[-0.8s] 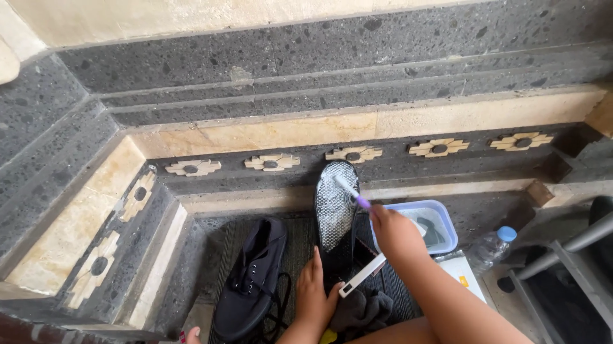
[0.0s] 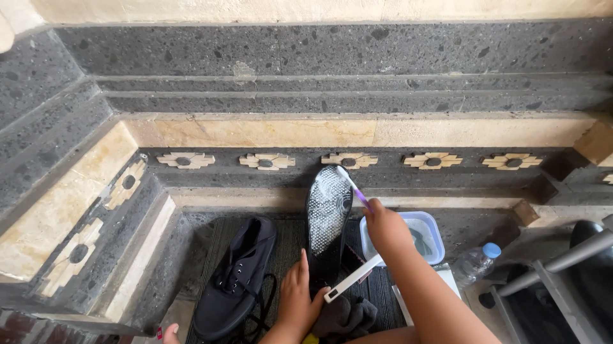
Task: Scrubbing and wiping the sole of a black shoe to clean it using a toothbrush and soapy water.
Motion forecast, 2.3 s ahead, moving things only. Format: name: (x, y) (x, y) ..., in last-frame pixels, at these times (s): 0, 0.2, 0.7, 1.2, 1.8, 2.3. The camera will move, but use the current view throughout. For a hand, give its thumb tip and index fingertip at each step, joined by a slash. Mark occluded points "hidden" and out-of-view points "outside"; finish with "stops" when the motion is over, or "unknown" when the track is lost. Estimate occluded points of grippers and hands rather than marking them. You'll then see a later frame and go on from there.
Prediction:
purple and white toothbrush: (357, 192) (349, 205) (342, 208) (340, 214) (344, 198) (343, 194)
right hand: (368, 209)/(371, 212) (362, 224)/(366, 223) (358, 229)/(362, 230) (353, 232)/(361, 232) (357, 212)/(361, 218) (357, 208)/(359, 212)

